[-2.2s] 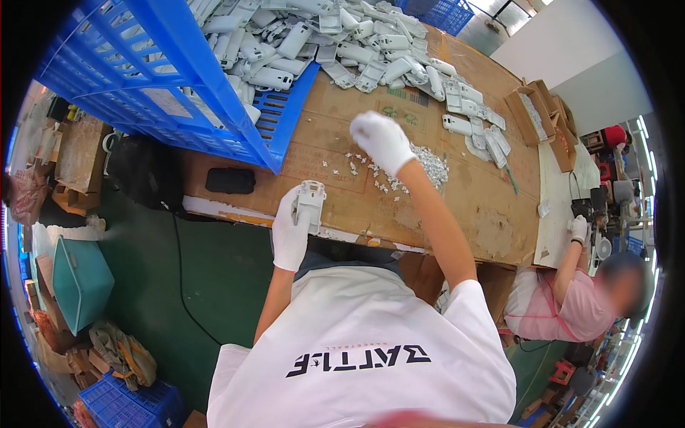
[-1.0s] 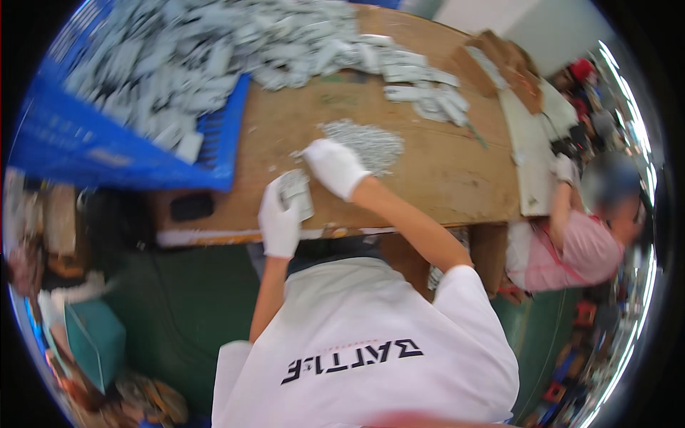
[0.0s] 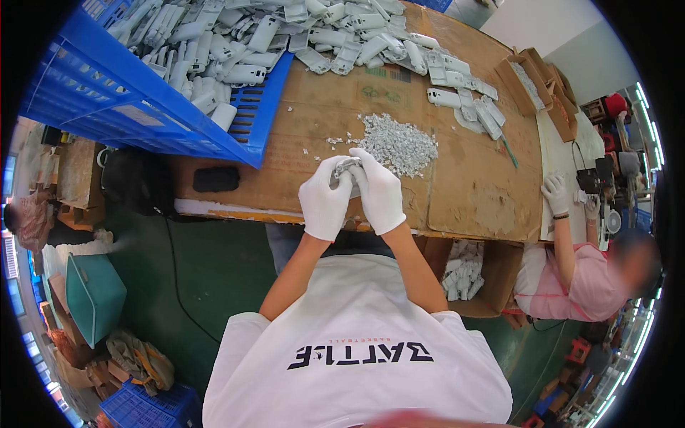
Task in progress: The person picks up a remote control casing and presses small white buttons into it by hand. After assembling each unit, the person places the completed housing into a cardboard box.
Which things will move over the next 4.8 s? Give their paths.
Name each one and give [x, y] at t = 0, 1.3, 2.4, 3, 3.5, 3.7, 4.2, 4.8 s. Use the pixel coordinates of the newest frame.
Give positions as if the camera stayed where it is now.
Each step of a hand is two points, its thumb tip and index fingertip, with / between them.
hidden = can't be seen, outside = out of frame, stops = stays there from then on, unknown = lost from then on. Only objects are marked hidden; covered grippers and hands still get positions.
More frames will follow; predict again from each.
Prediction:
white remote control casing: [348, 177] [361, 174] [550, 191] stops
white remote control casing: [443, 97] [443, 97] [439, 96] [354, 156] [386, 186] stops
left hand: [346, 173]/[344, 160] [359, 180]/[356, 160] [426, 87]/[424, 87] [342, 141]/[354, 142] [377, 182]/[376, 151] [381, 185]/[381, 153] [383, 175]/[375, 159] [380, 179]/[376, 162]
right hand: [354, 170]/[353, 152] [360, 170]/[360, 169] [466, 149]/[471, 137] [432, 147]/[430, 143] [438, 149]/[438, 148] [439, 149]/[442, 148] [401, 168]/[399, 161] [386, 170]/[392, 159]

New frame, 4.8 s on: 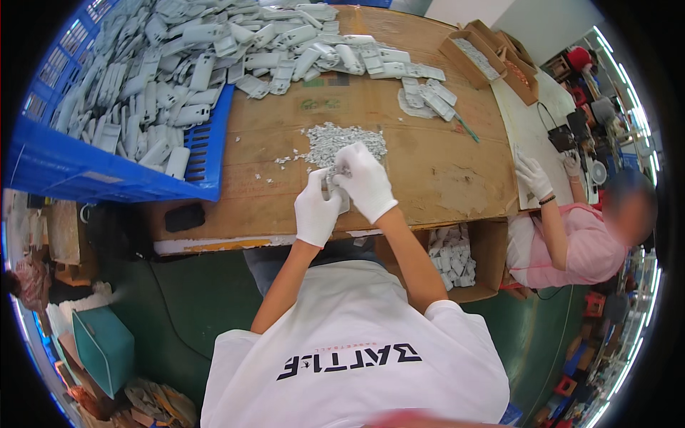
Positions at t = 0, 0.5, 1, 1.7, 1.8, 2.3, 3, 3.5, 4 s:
white remote control casing: [337, 188] [327, 184] [327, 184] [325, 183] [326, 182] [474, 151] [515, 147] stops
white remote control casing: hidden hidden hidden hidden hidden hidden [396, 78] [362, 107] [368, 95]
left hand: [334, 186]/[326, 171] [332, 185]/[324, 167] [327, 181]/[320, 168] [328, 185]/[319, 171] [329, 186]/[320, 171] [398, 142]/[394, 121] [413, 78]/[390, 71] [361, 106]/[356, 90] [358, 103]/[360, 89]
right hand: [337, 176]/[340, 164] [330, 176]/[322, 179] [333, 174]/[324, 160] [325, 179]/[318, 170] [326, 179]/[319, 171] [474, 140]/[475, 134] [392, 146]/[387, 139] [386, 142]/[388, 140] [400, 153]/[400, 153]

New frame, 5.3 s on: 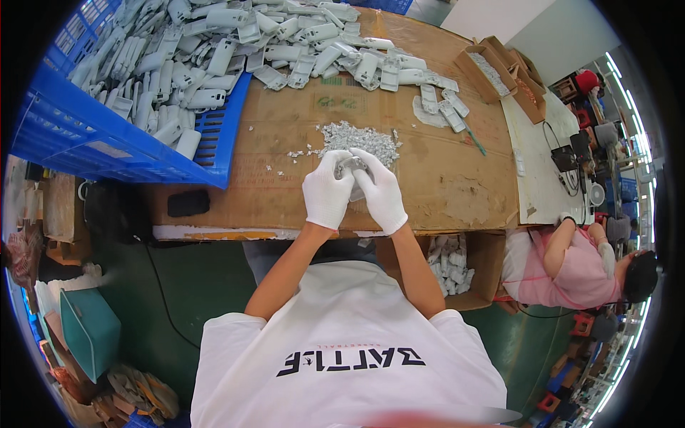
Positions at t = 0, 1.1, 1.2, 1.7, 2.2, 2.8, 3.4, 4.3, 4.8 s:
white remote control casing: [351, 177] [355, 177] [357, 178] [381, 173] [499, 156] [498, 160] [517, 170] hidden hidden
white remote control casing: [429, 98] [429, 98] [429, 98] [429, 98] [428, 102] [417, 87] [300, 197] [311, 190] [305, 188]
left hand: [347, 170]/[346, 157] [352, 183]/[356, 159] [351, 184]/[356, 161] [369, 179]/[378, 157] [430, 107]/[436, 103] [417, 89]/[414, 85] [302, 194]/[298, 170] [314, 186]/[306, 162] [312, 184]/[300, 164]
right hand: [358, 171]/[355, 151] [353, 178]/[345, 166] [353, 178]/[346, 167] [371, 173]/[366, 161] [501, 165]/[497, 169] [493, 153]/[497, 150] [512, 166]/[512, 163] [412, 141]/[414, 143] [415, 142]/[410, 139]

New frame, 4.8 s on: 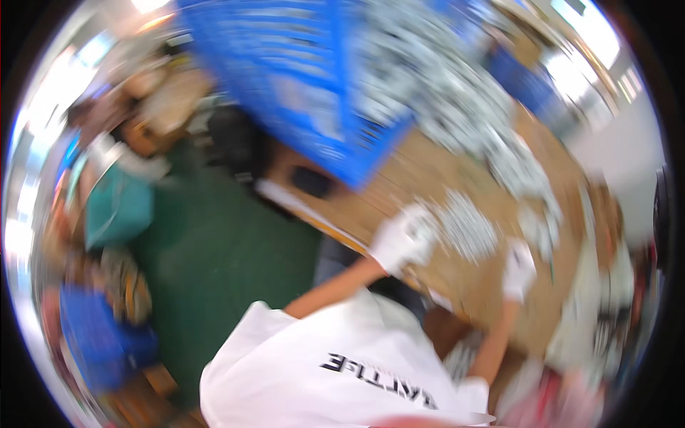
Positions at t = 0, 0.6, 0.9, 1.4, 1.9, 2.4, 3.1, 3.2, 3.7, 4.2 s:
white remote control casing: [420, 235] [438, 244] [438, 236] [440, 246] [436, 245] [439, 246] [444, 244] [444, 244] [448, 251] [455, 261]
left hand: [425, 236]/[425, 214] [436, 241]/[441, 220] [435, 240]/[441, 220] [433, 249]/[443, 234] [433, 239]/[437, 228] [435, 243]/[436, 236] [435, 247]/[445, 229] [436, 247]/[446, 228] [442, 254]/[454, 238] [448, 262]/[462, 246]
right hand: [512, 249]/[509, 244] [442, 242]/[443, 237] [443, 238]/[447, 233] [440, 242]/[443, 229] [441, 242]/[444, 236] [441, 245]/[442, 245] [441, 242]/[442, 240] [442, 242]/[443, 239] [445, 248]/[445, 245] [452, 259]/[452, 254]

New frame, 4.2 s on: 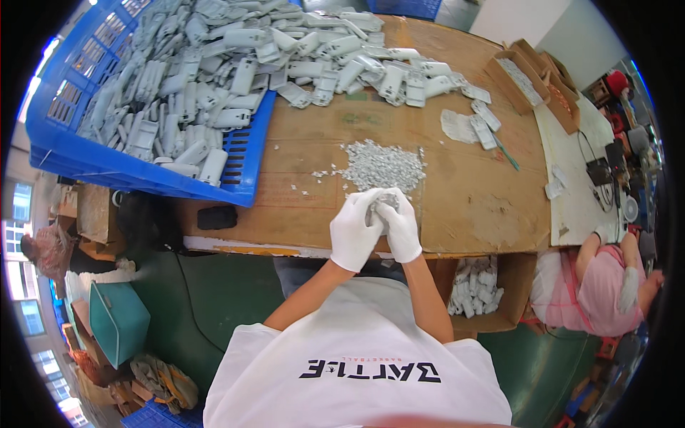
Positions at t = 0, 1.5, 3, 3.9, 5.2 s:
white remote control casing: [382, 209] [543, 181] stops
white remote control casing: [483, 133] [483, 133] [328, 223] [339, 224] [347, 228]
left hand: [375, 213]/[378, 191] [285, 350]/[306, 343] [318, 225]/[326, 216] [326, 232]/[319, 212] [331, 238]/[329, 226]
right hand: [380, 206]/[377, 201] [507, 161]/[516, 149] [379, 209]/[377, 207] [321, 218]/[317, 209] [342, 234]/[326, 217]

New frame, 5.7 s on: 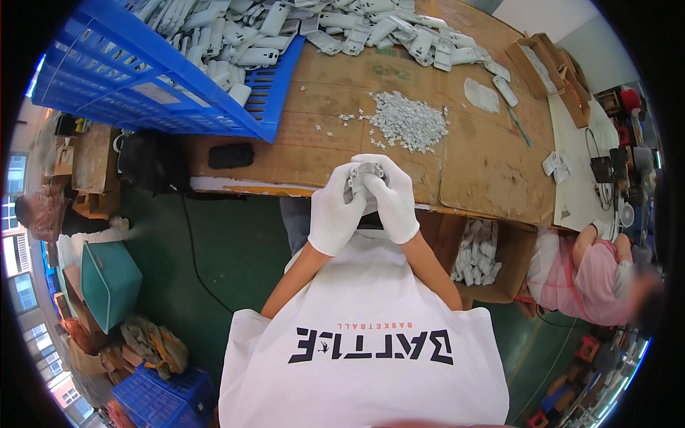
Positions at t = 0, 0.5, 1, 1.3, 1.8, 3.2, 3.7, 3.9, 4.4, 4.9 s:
white remote control casing: [364, 182] [368, 175] [367, 173] [381, 160] [431, 145] [377, 141] [367, 161] [367, 155] stops
left hand: [360, 183]/[356, 167] [364, 183]/[358, 163] [366, 178]/[369, 161] [383, 166]/[386, 150] [423, 150]/[429, 136] [380, 152]/[377, 132] [370, 159]/[373, 149] [371, 153]/[373, 143] stops
right hand: [370, 183]/[356, 161] [368, 177]/[357, 157] [366, 173]/[360, 158] [380, 162]/[379, 145] [417, 170]/[423, 168] [392, 153]/[389, 142] [452, 116]/[460, 115] [453, 109]/[459, 111] [460, 114]/[459, 111] [454, 112]/[460, 113]

